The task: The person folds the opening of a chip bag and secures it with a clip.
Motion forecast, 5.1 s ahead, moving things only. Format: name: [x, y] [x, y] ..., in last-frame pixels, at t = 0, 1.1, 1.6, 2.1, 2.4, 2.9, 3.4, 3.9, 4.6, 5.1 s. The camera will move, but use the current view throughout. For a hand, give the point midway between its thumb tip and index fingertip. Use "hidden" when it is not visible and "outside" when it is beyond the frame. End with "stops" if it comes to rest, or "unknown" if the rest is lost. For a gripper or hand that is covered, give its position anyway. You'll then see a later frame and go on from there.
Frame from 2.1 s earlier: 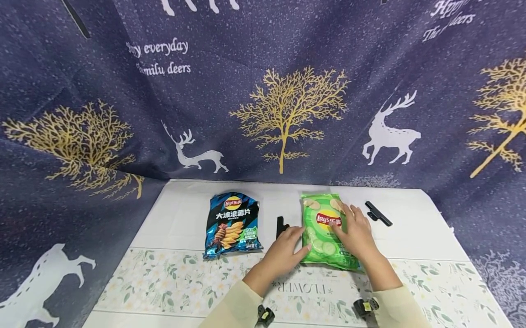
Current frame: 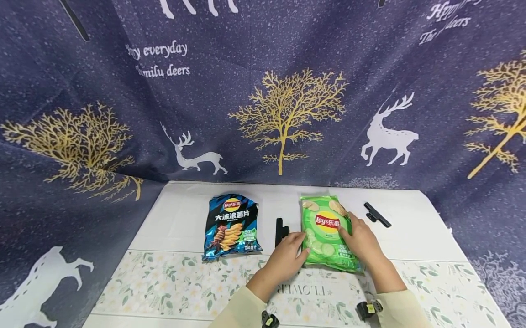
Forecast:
left hand: [307, 241] [307, 238] [305, 232] [304, 231] [304, 230] [305, 229] [304, 229] [303, 228] stops
right hand: [345, 221] [350, 218] [351, 216] stops

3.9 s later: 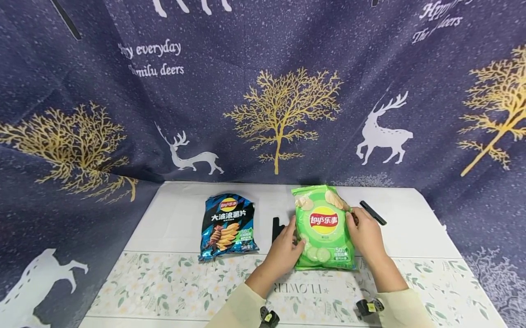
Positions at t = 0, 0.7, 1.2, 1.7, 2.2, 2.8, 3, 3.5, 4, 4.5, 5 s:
left hand: [299, 227] [298, 224] [298, 223] [297, 220] [297, 219] [291, 211] [292, 210] [299, 205] [304, 198] [312, 191] [321, 186]

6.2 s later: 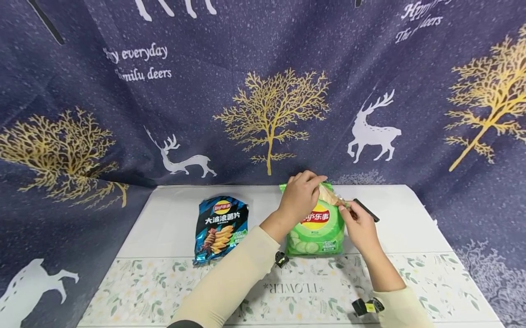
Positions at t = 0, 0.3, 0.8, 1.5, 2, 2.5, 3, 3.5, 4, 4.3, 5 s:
right hand: [339, 205] [339, 207] [338, 207] [341, 206] [338, 208] [337, 208] [342, 205] [345, 208] [348, 209] [349, 211] [354, 212]

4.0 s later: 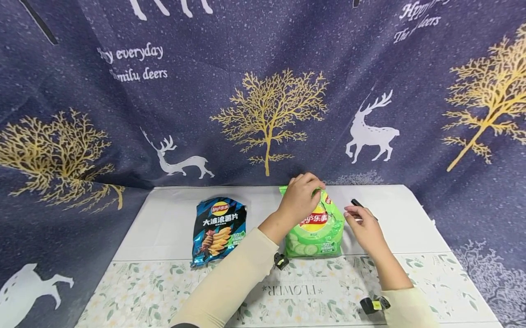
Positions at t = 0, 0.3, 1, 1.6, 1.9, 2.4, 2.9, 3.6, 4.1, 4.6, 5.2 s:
right hand: [346, 210] [348, 212] [353, 213] [355, 213] [355, 213] [355, 216] [356, 215] [361, 210] [361, 210] [360, 212] [366, 210]

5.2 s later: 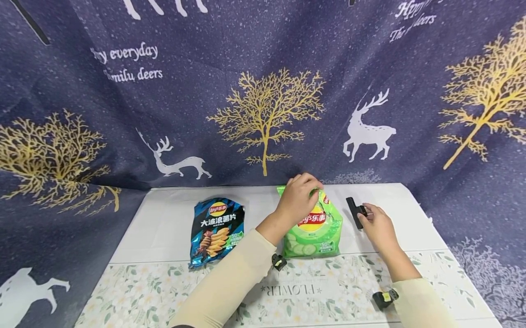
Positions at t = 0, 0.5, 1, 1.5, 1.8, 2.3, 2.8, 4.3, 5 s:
black bag clip: [356, 212] [352, 210] [349, 210] [348, 210] [347, 210] [344, 209] [344, 208] stops
right hand: [363, 209] [359, 207] [355, 208] [354, 207] [353, 208] [351, 207] stops

